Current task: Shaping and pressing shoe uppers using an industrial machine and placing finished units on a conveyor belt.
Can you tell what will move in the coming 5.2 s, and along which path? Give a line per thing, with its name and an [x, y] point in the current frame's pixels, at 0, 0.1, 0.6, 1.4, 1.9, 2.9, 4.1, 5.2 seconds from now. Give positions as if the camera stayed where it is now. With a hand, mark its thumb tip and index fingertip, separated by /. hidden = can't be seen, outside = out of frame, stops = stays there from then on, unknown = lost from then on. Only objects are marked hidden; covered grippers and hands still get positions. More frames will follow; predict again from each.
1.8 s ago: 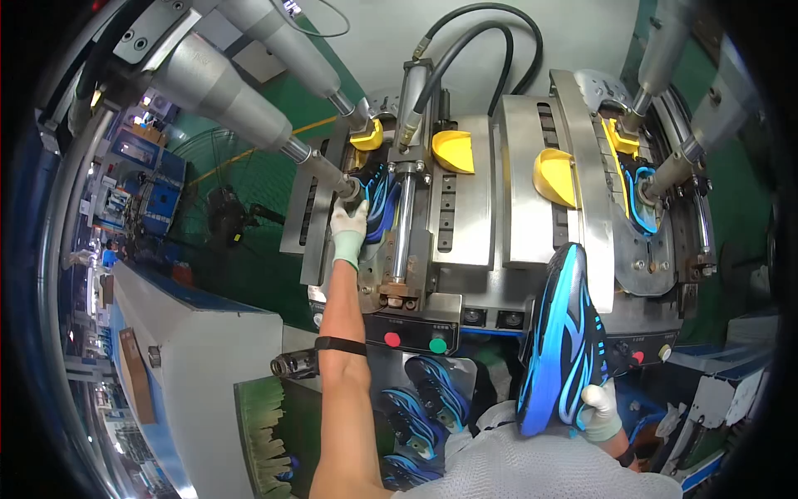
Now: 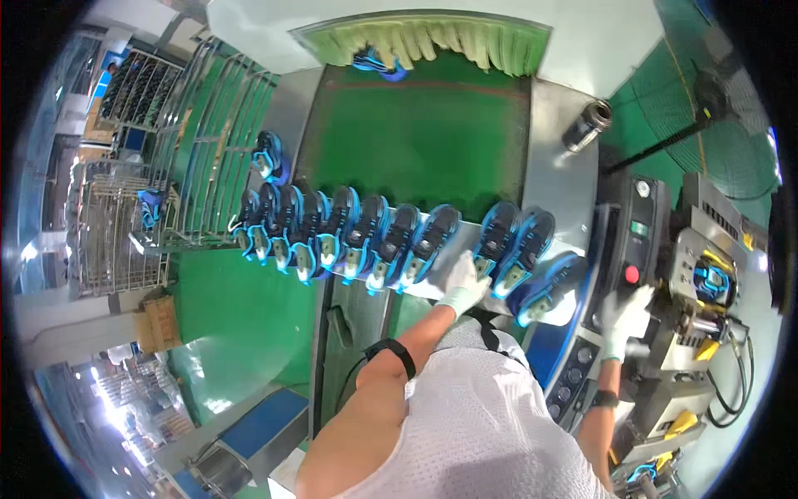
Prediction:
black and blue sneaker: [495, 237] [495, 237] [499, 263] [506, 286] [445, 470] hidden hidden hidden
black and blue sneaker: [269, 157] [269, 157] [264, 160] [436, 173] [482, 466] hidden hidden hidden
left hand: [485, 277]/[461, 250] [478, 272]/[463, 242] [269, 165]/[245, 173] [412, 190]/[407, 159] [468, 453]/[498, 446] [458, 466]/[466, 461] [366, 352]/[364, 348] [323, 263]/[305, 254]
right hand: [622, 293]/[656, 282] [598, 314]/[630, 292] [489, 276]/[521, 262] [497, 301]/[519, 304] [430, 483]/[428, 485] outside [505, 348]/[521, 332] [481, 334]/[492, 321]

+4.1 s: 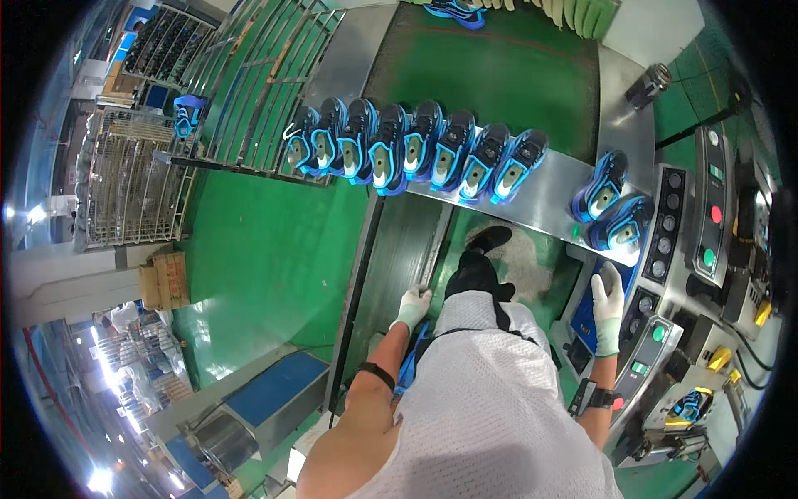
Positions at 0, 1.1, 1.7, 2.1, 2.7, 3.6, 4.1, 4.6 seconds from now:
pair of black and blue sneakers: [438, 145] [438, 145] [438, 145] [438, 145] [439, 138] [450, 109] [346, 62] [335, 83]
pair of black and blue sneakers: [501, 163] [501, 163] [502, 162] [502, 163] [500, 156] [530, 170] [433, 39] [358, 38]
black and blue sneaker: [389, 148] [384, 140] [390, 128] stops
left hand: [428, 289]/[424, 286] [393, 181]/[371, 173] [401, 214]/[383, 194] [424, 260]/[410, 241] [430, 170]/[439, 124] [456, 100]/[457, 84] [345, 64]/[337, 52] [329, 91]/[322, 76]
right hand: [594, 276]/[606, 262] [570, 259]/[577, 250] [523, 173]/[518, 160] [523, 162]/[519, 157] [483, 180]/[502, 143] [534, 179]/[533, 155] [446, 43]/[437, 27] [348, 43]/[346, 37]

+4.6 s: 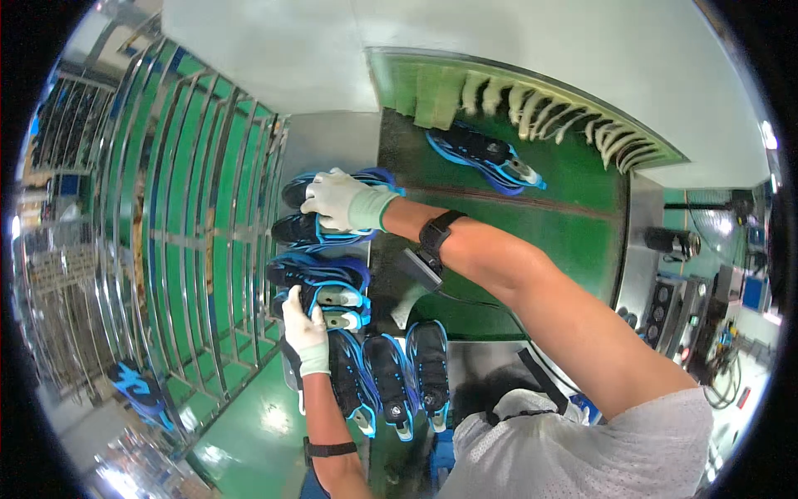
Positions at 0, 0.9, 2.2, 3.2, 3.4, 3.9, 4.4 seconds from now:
black and blue sneaker: [662, 442] [662, 442] [662, 442] [662, 439] [646, 422] [572, 353] [604, 345]
black and blue sneaker: [486, 157] [496, 167] [661, 447] [651, 468] [657, 437] [653, 433] [661, 446]
left hand: [316, 308]/[297, 287] [489, 174]/[463, 133] [644, 469]/[651, 467] [665, 438]/[670, 419] [649, 433]/[655, 410] [562, 369]/[565, 350] [588, 341]/[591, 317]
right hand: [323, 225]/[315, 208] [600, 392]/[606, 376] [635, 459]/[638, 451] [647, 474]/[646, 468] [657, 436]/[652, 437] [657, 426]/[653, 430] [623, 405]/[642, 396]

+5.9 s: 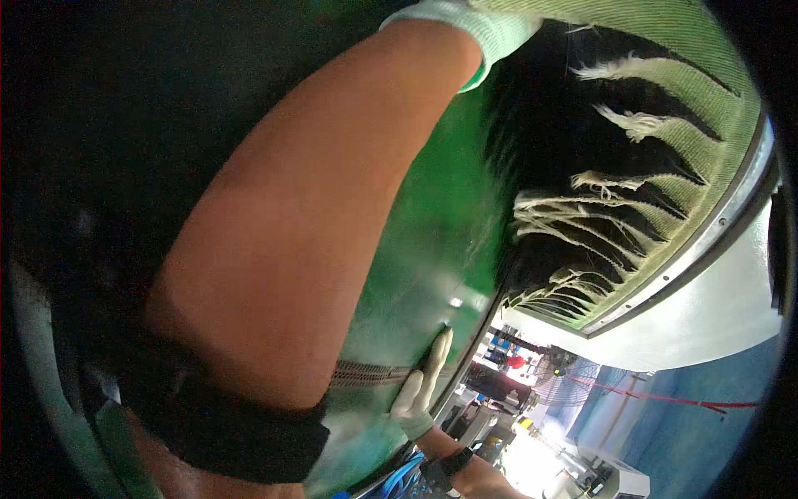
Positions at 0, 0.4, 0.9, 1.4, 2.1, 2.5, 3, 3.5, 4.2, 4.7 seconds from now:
black and blue sneaker: [498, 448] [498, 448] [498, 448] [498, 448] [486, 434] [529, 468] [392, 494] [372, 491] outside outside
left hand: [419, 48]/[424, 37] [481, 68]/[478, 51] [345, 343]/[371, 292] [467, 467]/[469, 448] [487, 438]/[499, 425] [533, 467]/[544, 454] outside outside outside/[370, 483] [379, 491]/[404, 469]
right hand: [416, 371]/[446, 336] [395, 374]/[432, 340] [428, 422]/[441, 374] outside outside outside outside/[425, 489] [407, 497]/[421, 479] outside/[412, 482] outside

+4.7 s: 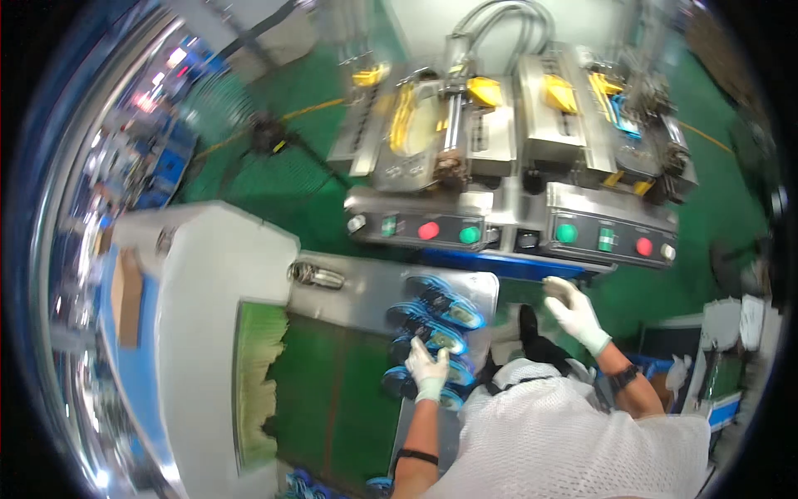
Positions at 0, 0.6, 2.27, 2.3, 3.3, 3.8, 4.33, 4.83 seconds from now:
black and blue sneaker: [622, 115] [622, 115] [622, 115] [622, 115] [622, 143] [474, 322] [360, 307] [337, 335]
left hand: [444, 353]/[414, 339] [425, 357]/[398, 349] [421, 356]/[400, 348] [422, 356]/[400, 348] [448, 363]/[417, 372] [458, 364]/[423, 364] [448, 442]/[437, 447] [362, 415]/[366, 379]
right hand: [547, 304]/[548, 281] [570, 270]/[570, 249] [598, 257]/[601, 232] [603, 252]/[607, 227] [631, 128]/[621, 131] [504, 310]/[489, 284] [376, 289]/[355, 277] [366, 365]/[359, 361]

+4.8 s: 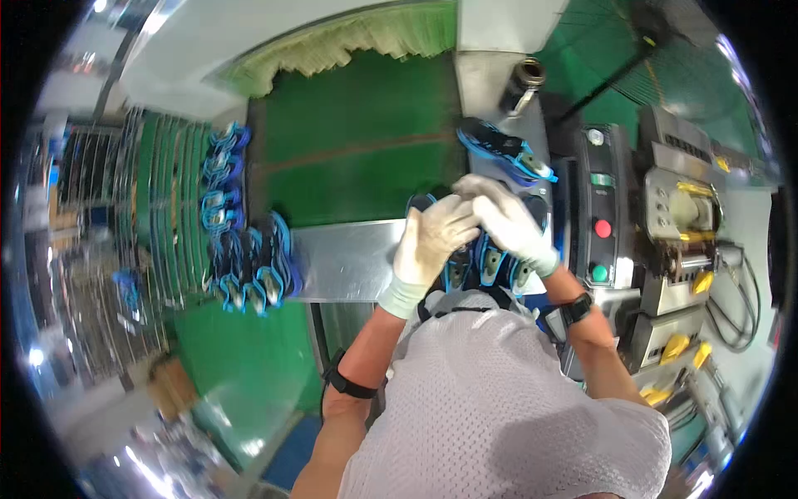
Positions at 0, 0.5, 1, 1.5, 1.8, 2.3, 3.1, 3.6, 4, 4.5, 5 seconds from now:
left hand: [407, 212]/[453, 199] [488, 233]/[504, 221] [416, 206]/[441, 180] [448, 258]/[455, 232] [428, 247]/[396, 194] [373, 194]/[383, 187] [360, 144]/[367, 152] [325, 166]/[324, 177] [347, 171]/[344, 182] [364, 205]/[394, 204] [463, 221]/[467, 220]
right hand: [477, 200]/[470, 182] [516, 184]/[513, 189] [442, 177]/[440, 188] [467, 125]/[481, 129] [392, 149]/[400, 135] [403, 146]/[404, 140] [376, 170]/[362, 157] [352, 246]/[346, 226] [373, 253]/[364, 227] [390, 257]/[388, 242] [489, 215]/[497, 209]

